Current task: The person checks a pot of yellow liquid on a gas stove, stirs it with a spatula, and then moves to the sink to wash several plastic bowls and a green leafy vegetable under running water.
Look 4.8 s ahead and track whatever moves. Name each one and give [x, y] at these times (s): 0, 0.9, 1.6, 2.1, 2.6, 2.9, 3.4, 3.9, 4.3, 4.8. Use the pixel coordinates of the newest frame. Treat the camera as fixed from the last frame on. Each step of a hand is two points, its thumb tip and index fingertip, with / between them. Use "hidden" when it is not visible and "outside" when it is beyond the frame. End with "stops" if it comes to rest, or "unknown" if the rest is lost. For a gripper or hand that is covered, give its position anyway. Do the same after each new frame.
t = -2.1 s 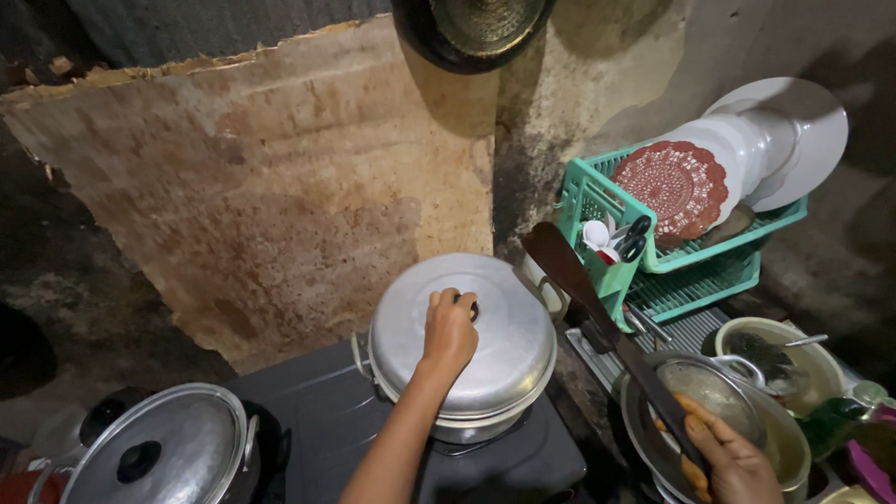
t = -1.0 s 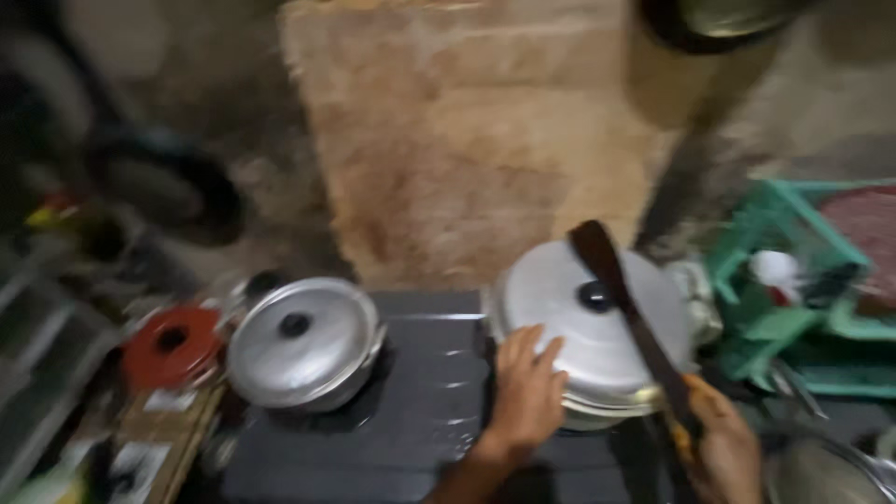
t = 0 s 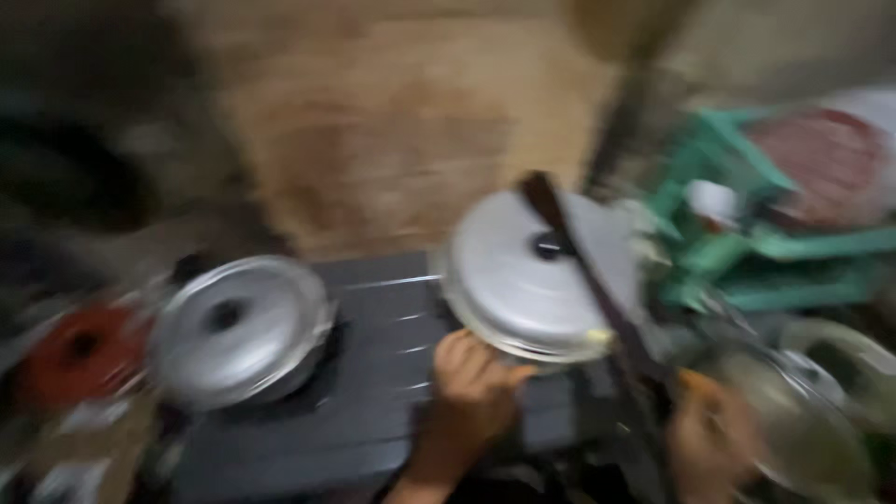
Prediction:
dark wooden spatula: [599, 294] [630, 253] hidden hidden hidden hidden hidden hidden hidden hidden
left hand: [522, 373]/[508, 369] [704, 503]/[747, 453] outside outside outside outside outside outside outside outside
right hand: [712, 377]/[713, 369] outside outside outside outside outside outside outside outside outside

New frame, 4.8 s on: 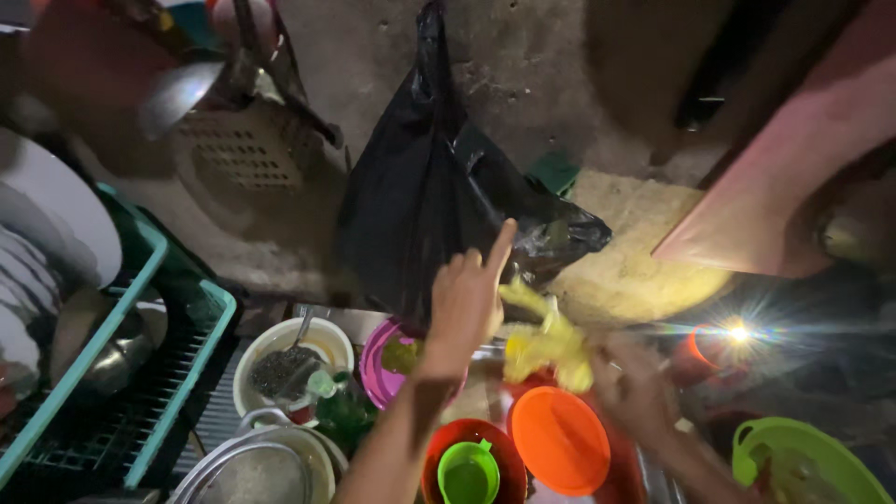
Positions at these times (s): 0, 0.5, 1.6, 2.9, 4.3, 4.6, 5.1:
crumpled yellow plastic bag: [546, 343] [498, 220] [517, 279] [460, 215] stops
pink plastic bowl: [403, 364] [403, 364] [403, 364] [410, 369] [523, 410] [509, 408] [515, 405]
green scouring sponge: [400, 356] [400, 356] [400, 356] [400, 356] hidden hidden [520, 393]
black tap handle: [559, 338] [559, 338] [559, 338] [554, 326] [534, 339] stops
left hand: [485, 286]/[502, 237] [499, 287]/[509, 269] [507, 283]/[501, 279] [427, 404]/[423, 400] [494, 440]/[483, 436] [489, 443]/[482, 435] [488, 429]/[484, 425]
right hand: [592, 352]/[588, 340] [506, 219]/[494, 203] [527, 267]/[522, 248] [558, 339]/[560, 317] [516, 400]/[512, 384] [522, 398]/[525, 381] [512, 402]/[520, 388]

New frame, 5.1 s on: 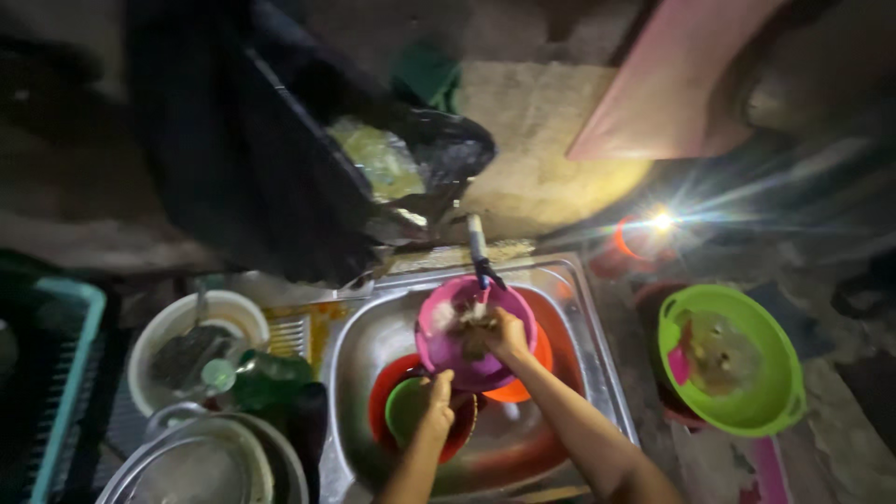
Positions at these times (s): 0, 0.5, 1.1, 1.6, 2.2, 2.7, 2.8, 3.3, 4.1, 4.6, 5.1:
pink plastic bowl: [475, 333] [473, 332] [478, 363] [486, 374] [486, 377] [468, 374] [466, 370] [456, 369] [470, 350] [448, 341] [475, 298]
green scouring sponge: [476, 333] [462, 351] [462, 351] [461, 372] [454, 376] hidden hidden hidden hidden [456, 360] [475, 316]
green dish soap bottle: [263, 381] [263, 381] [263, 381] [263, 381] [263, 381] [263, 381] [263, 381] [263, 381] [263, 381] [263, 381] [281, 346]
left hand: [451, 362]/[447, 359] [453, 368]/[450, 360] [452, 398]/[449, 390] [459, 415]/[459, 409] [460, 421]/[459, 414] [451, 408]/[448, 401] [448, 403]/[446, 396] [417, 396]/[418, 402] [441, 398]/[443, 400] [409, 406]/[407, 405] [326, 346]/[274, 370]
right hand: [471, 333]/[477, 318] [494, 301]/[502, 286] [502, 317]/[503, 305] [457, 375]/[468, 368] [469, 389]/[465, 360] [480, 436]/[456, 422] [474, 426]/[453, 414] [475, 382]/[472, 368] [488, 403]/[447, 396] [464, 395]/[440, 384] [475, 353]/[460, 329]

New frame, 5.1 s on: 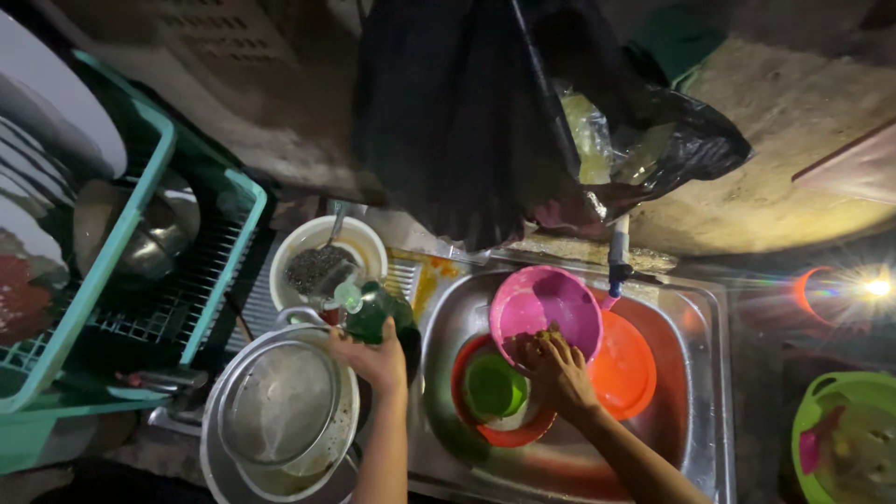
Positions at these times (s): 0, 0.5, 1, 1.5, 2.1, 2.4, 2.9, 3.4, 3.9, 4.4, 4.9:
pink plastic bowl: [546, 319] [547, 333] [569, 368] [589, 392] [589, 392] [589, 392] [589, 392] [589, 392] [589, 392] [606, 376] [589, 356]
green scouring sponge: [547, 340] [556, 354] [583, 387] [614, 409] stops
green dish soap bottle: [372, 314] [367, 314] [459, 370] [564, 441] [596, 466] [585, 465] [605, 466] [595, 462] [580, 445] [429, 323] [391, 299]
left hand: [392, 318]/[338, 324] [381, 321]/[338, 320] [441, 374]/[406, 353] [540, 417]/[521, 389] [548, 420]/[532, 410] [541, 438]/[523, 421] [542, 436]/[532, 422] [524, 452]/[517, 418] [524, 454]/[516, 404] [429, 335]/[384, 313] [397, 311]/[356, 307]
right hand: [529, 373]/[521, 345] [526, 383]/[517, 359] [560, 428]/[551, 403] [547, 472]/[537, 421] [554, 448]/[551, 430] [547, 435]/[531, 432] [542, 429]/[529, 426] [529, 441]/[528, 432] [533, 464]/[541, 414] [567, 417]/[566, 413] [593, 385]/[585, 390]

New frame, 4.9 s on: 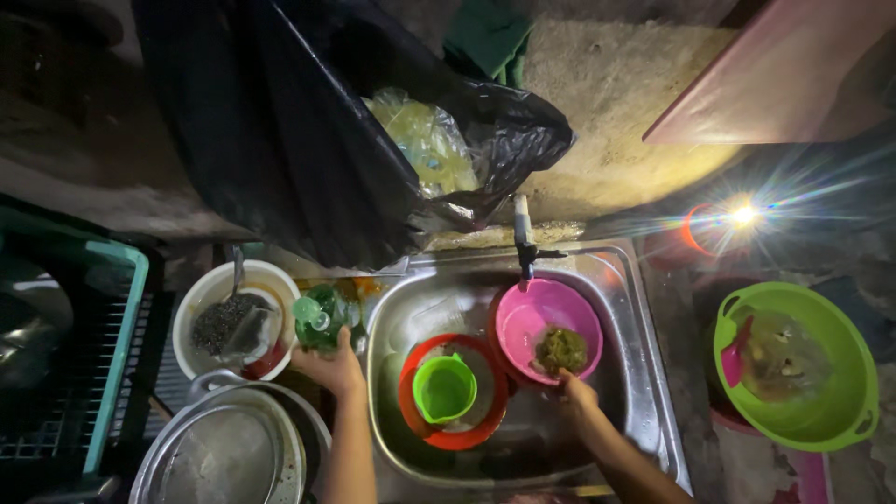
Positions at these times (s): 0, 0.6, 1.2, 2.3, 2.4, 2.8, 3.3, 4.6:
pink plastic bowl: [549, 332] [509, 332] [512, 338] [530, 382] [536, 389] [549, 400] [541, 401] [633, 403]
green scouring sponge: [561, 350] [561, 350] [561, 350] [544, 376] [546, 376] [519, 379] [524, 376] [605, 386]
green dish soap bottle: [326, 319] [338, 354] stops
black tap handle: [545, 253] [533, 274] [553, 287] [541, 292] stops
left hand: [347, 328]/[304, 333] [549, 287]/[556, 264] [562, 307]/[562, 304] [483, 405]/[472, 371] [487, 411]/[478, 379] [495, 419]/[484, 385] [496, 428]/[485, 398] [581, 412]/[556, 372]
right hand: [557, 359]/[551, 366] [542, 368]/[538, 365] [545, 374]/[541, 370] [553, 394]/[551, 365] [543, 401]/[528, 372] [520, 399]/[510, 366] [510, 394]/[510, 374] [670, 327]/[684, 316]

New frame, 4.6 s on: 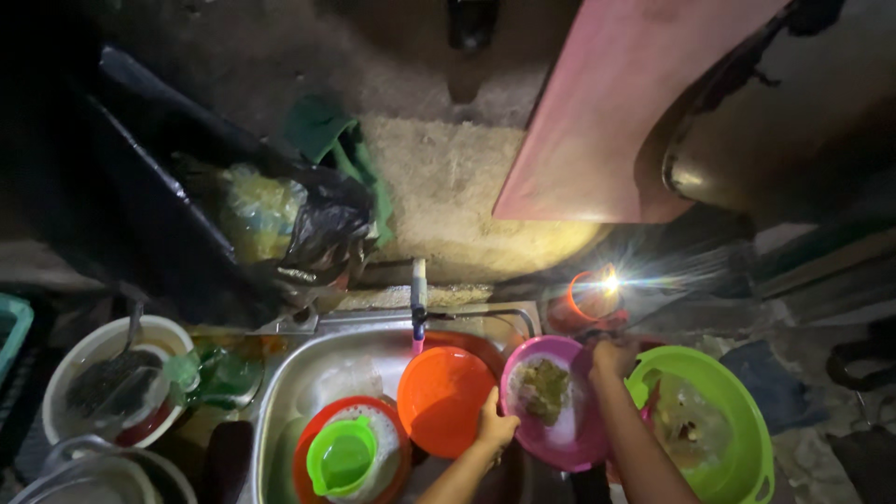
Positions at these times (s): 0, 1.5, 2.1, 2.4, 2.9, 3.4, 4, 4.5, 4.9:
pink plastic bowl: [560, 402] [606, 364] stops
green scouring sponge: [542, 389] [587, 353] [597, 347] [607, 350] [632, 343] [537, 344] [426, 417] [433, 465] [409, 479]
orange plastic bowl: [448, 400] [448, 400] [465, 375] [459, 360] [456, 333] [367, 363] outside outside outside
left hand: [519, 416]/[497, 378] [457, 438]/[456, 425] [461, 402]/[452, 396] [449, 386]/[440, 381] [448, 365]/[439, 360] [422, 373]/[404, 340] [345, 417]/[365, 396] [348, 429]/[370, 414] [356, 429]/[369, 412]
right hand: [601, 331]/[614, 320] [571, 369]/[568, 341] [585, 334]/[580, 327] [588, 344]/[587, 335] [621, 342]/[623, 331] [524, 349]/[525, 325] [430, 419]/[428, 405] [424, 470]/[407, 452] [402, 489]/[392, 469]

